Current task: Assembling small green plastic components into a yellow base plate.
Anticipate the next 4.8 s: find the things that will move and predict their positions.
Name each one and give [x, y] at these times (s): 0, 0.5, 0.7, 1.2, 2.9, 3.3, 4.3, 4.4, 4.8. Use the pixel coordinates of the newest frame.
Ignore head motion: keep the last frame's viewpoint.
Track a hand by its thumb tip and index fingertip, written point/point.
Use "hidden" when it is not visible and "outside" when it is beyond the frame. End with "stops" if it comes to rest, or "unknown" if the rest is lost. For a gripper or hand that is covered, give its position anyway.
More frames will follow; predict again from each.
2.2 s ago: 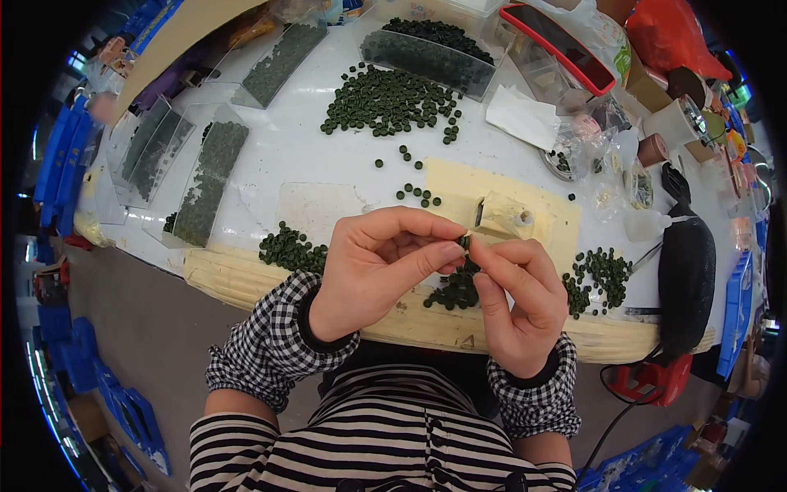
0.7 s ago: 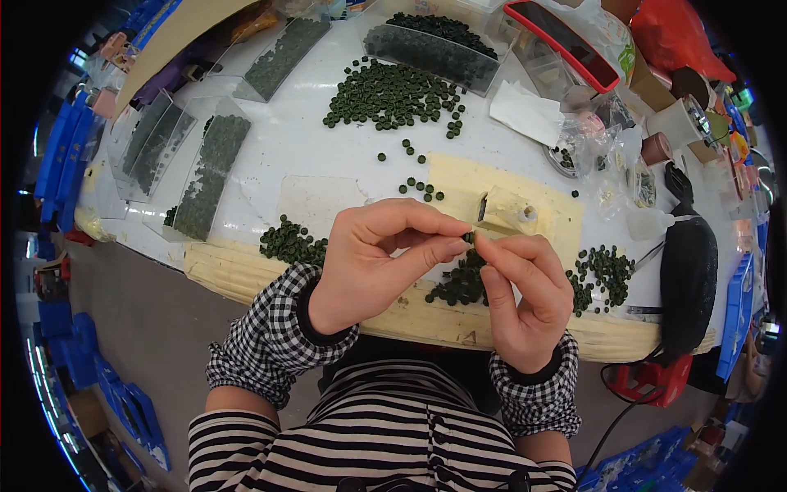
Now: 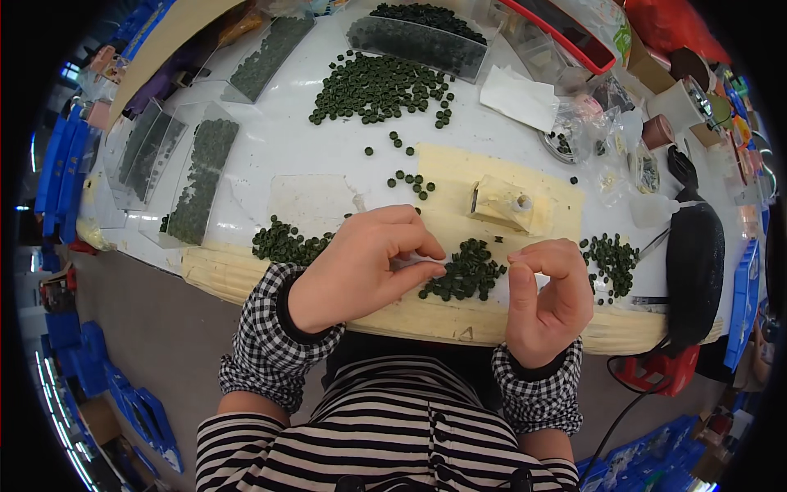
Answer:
thin glue applicator stick: [508, 262] [496, 262] [471, 272] [533, 212] [499, 255] [494, 254] [534, 206] stops
small green plastic disc: hidden hidden hidden [439, 222] [453, 256] [451, 249] [448, 232] stops
left hand: [431, 271]/[437, 259] [428, 253]/[428, 244] [426, 246]/[423, 239] [419, 211]/[447, 209] [441, 255]/[468, 245] unknown
right hand: [510, 259]/[521, 263] [495, 265]/[503, 251] [469, 280]/[472, 247] [534, 225]/[546, 210] [518, 255]/[517, 241] [505, 252]/[510, 239] [542, 205]/[549, 189] [546, 210]/[556, 189] [498, 245]/[502, 226]

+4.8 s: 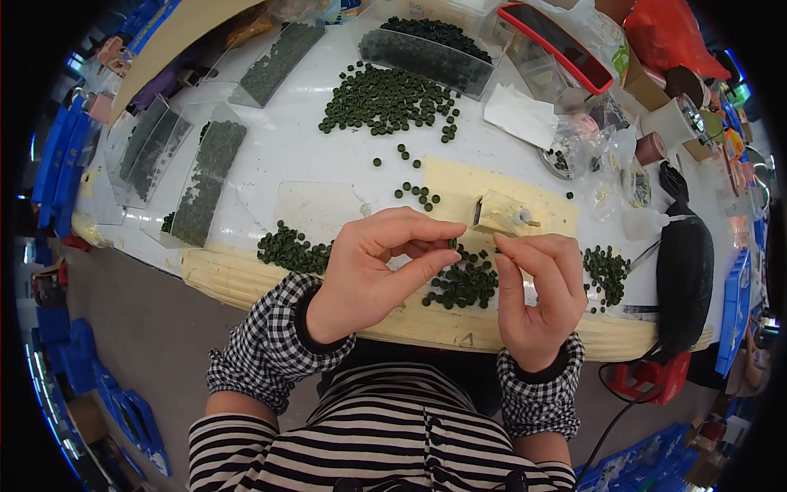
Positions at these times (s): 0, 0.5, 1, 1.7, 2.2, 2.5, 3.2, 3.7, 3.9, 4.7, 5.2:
small green plastic mating disc: [496, 241] [459, 247] [462, 249] stops
left hand: [443, 262]/[460, 230] [443, 259]/[455, 225] [443, 264]/[454, 240] [435, 265]/[451, 245] stops
right hand: [498, 255]/[503, 237] [467, 275]/[464, 243] [469, 277]/[467, 245] [464, 283]/[461, 252] [466, 286]/[461, 252] [465, 286]/[461, 252] [465, 284]/[461, 250] [466, 285]/[464, 250] [465, 284]/[460, 251] [467, 282]/[465, 250] [464, 286]/[460, 254]

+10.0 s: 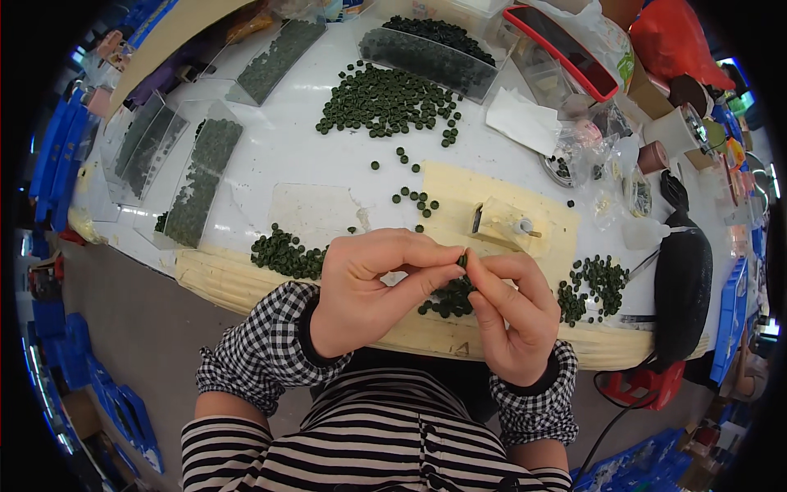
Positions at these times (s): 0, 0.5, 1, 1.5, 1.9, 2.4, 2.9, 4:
small green plastic disc: [462, 261] [480, 249] [472, 248] [467, 260] [464, 262] [466, 261] [466, 261] [479, 256]
small green plastic mating disc: [465, 261] [482, 249] [474, 248] [470, 260] [468, 262] [468, 261] [468, 261] [481, 256]
left hand: [444, 277]/[457, 254] [446, 289]/[475, 242] [442, 282]/[468, 243] [442, 276]/[459, 253] [444, 280]/[457, 257] [445, 278]/[461, 253] [449, 278]/[461, 254] [448, 282]/[475, 250]
right hand: [466, 293]/[466, 254] [479, 279]/[484, 239] [479, 278]/[475, 240] [477, 291]/[472, 256] [474, 295]/[472, 259] [472, 296]/[472, 258] [469, 295]/[469, 257] [481, 292]/[482, 252]

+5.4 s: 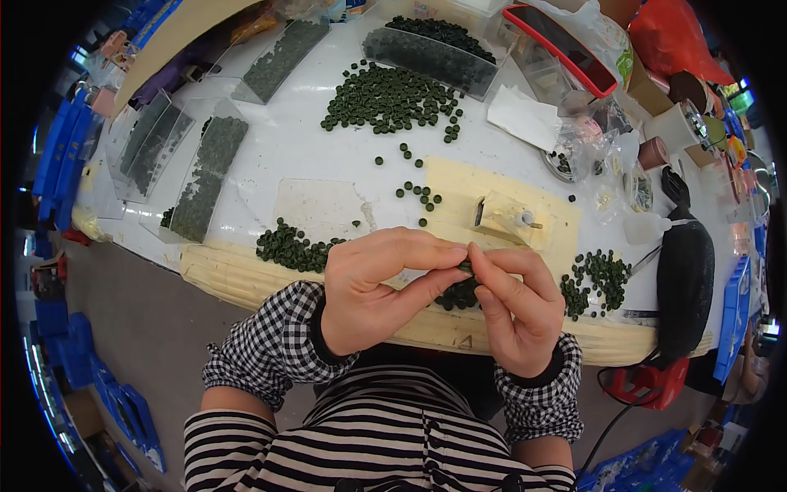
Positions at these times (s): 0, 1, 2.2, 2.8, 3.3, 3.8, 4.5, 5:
thin glue applicator stick: [535, 225] [535, 225] [538, 222] [515, 252] [511, 251] [540, 219] stops
small green plastic disc: [466, 264] [417, 197] hidden hidden hidden hidden hidden hidden
small green plastic mating disc: [469, 264] [417, 197] hidden hidden hidden hidden hidden hidden
left hand: [449, 274]/[458, 251] [410, 211]/[415, 191] [457, 238]/[481, 227] [456, 244]/[482, 235] [455, 244]/[481, 236] [454, 245]/[465, 218] [453, 254]/[459, 234] [449, 260]/[465, 241]

